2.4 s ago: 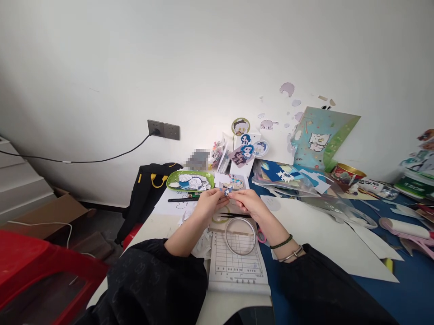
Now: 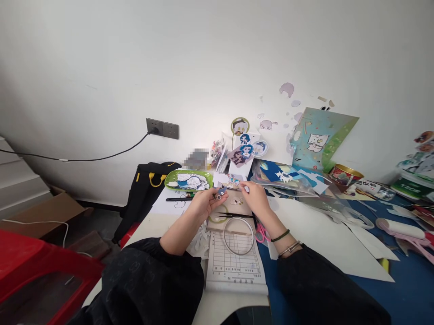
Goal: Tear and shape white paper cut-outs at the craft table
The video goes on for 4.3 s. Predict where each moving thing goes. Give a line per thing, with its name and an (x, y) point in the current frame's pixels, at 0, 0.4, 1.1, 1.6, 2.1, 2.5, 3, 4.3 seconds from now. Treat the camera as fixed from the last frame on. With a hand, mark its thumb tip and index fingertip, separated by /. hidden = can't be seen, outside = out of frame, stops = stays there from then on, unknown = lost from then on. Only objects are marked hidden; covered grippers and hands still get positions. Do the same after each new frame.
right hand: (242, 187)/(237, 184) (234, 189)/(229, 186) (234, 188)/(229, 189) (238, 185)/(235, 184) (237, 181)/(235, 184) (236, 182)/(238, 183) (230, 194)/(233, 197) (236, 183)/(239, 186)

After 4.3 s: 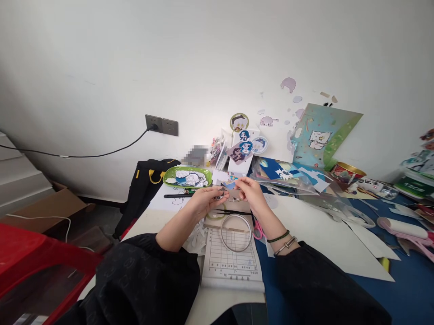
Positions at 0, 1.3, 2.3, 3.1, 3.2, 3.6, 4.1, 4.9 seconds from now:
left hand: (222, 193)/(225, 190) (215, 187)/(220, 186) (217, 189)/(217, 187) (218, 188)/(218, 186) (218, 188)/(218, 186) (219, 188)/(218, 185) (215, 187)/(217, 185) (215, 187)/(217, 186)
right hand: (235, 180)/(238, 184) (233, 186)/(234, 188) (222, 195)/(219, 196) (248, 177)/(244, 179) (245, 178)/(243, 181) (237, 182)/(237, 187) (238, 181)/(236, 182) (239, 183)/(237, 187)

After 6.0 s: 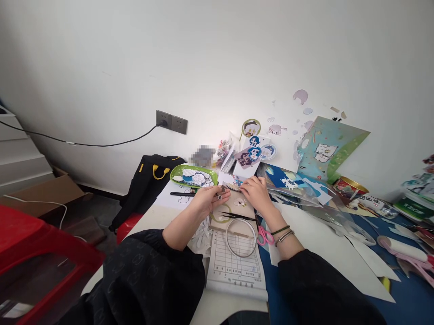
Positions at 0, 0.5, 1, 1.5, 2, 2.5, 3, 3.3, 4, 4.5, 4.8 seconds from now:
small printed character paper cut-outs: (220, 194) (221, 194) (220, 196) (221, 196) (222, 194) (224, 191) (219, 191) (216, 190) (211, 187) stops
left hand: (223, 189)/(224, 189) (223, 190)/(224, 189) (224, 190)/(225, 189) (224, 190)/(224, 189) (225, 192)/(226, 190) (229, 192)/(229, 191) (219, 188)/(223, 186) (217, 186)/(221, 184) (210, 184)/(215, 180) stops
right hand: (242, 188)/(239, 190) (241, 192)/(238, 193) (242, 190)/(240, 194) (244, 189)/(242, 193) (233, 187)/(230, 190) (231, 189)/(229, 192) (244, 183)/(241, 187) (242, 184)/(241, 188) (218, 206)/(217, 209) stops

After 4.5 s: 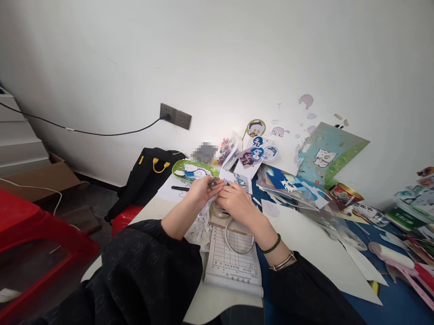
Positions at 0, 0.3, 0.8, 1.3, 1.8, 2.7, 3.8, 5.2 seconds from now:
small printed character paper cut-outs: (213, 183) (213, 184) (213, 184) (214, 183) (213, 183) (215, 186) (223, 191) (222, 191)
left hand: (213, 180)/(217, 177) (213, 180)/(217, 177) (213, 180)/(217, 177) (215, 180)/(218, 177) (214, 180)/(217, 177) (215, 182)/(217, 180) (222, 187)/(224, 185) (221, 186)/(224, 184)
right hand: (219, 199)/(221, 205) (219, 200)/(220, 205) (232, 191)/(229, 195) (240, 183)/(240, 189) (229, 196)/(226, 197) (228, 196)/(225, 198) (229, 192)/(225, 193) (241, 201)/(236, 203)

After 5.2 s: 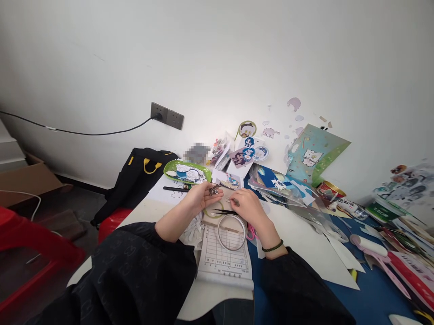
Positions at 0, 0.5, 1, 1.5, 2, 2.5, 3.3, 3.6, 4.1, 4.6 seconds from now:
right hand: (234, 200)/(229, 202) (235, 200)/(230, 202) (236, 199)/(232, 200) (234, 196)/(230, 198) (223, 198)/(220, 200) (242, 190)/(235, 189) (239, 197)/(236, 201) (242, 195)/(238, 198) (242, 187)/(239, 187) (241, 188)/(238, 189)

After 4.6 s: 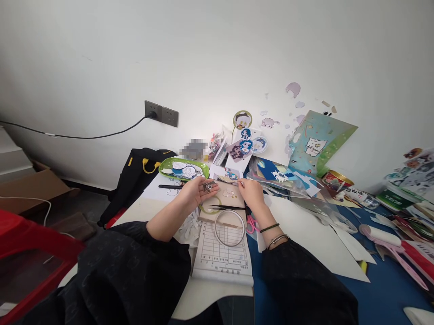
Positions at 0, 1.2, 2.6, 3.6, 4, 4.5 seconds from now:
right hand: (240, 182)/(237, 183) (239, 193)/(237, 197) (239, 190)/(236, 192) (242, 195)/(231, 192) (242, 194)/(232, 192) (228, 195)/(224, 194)

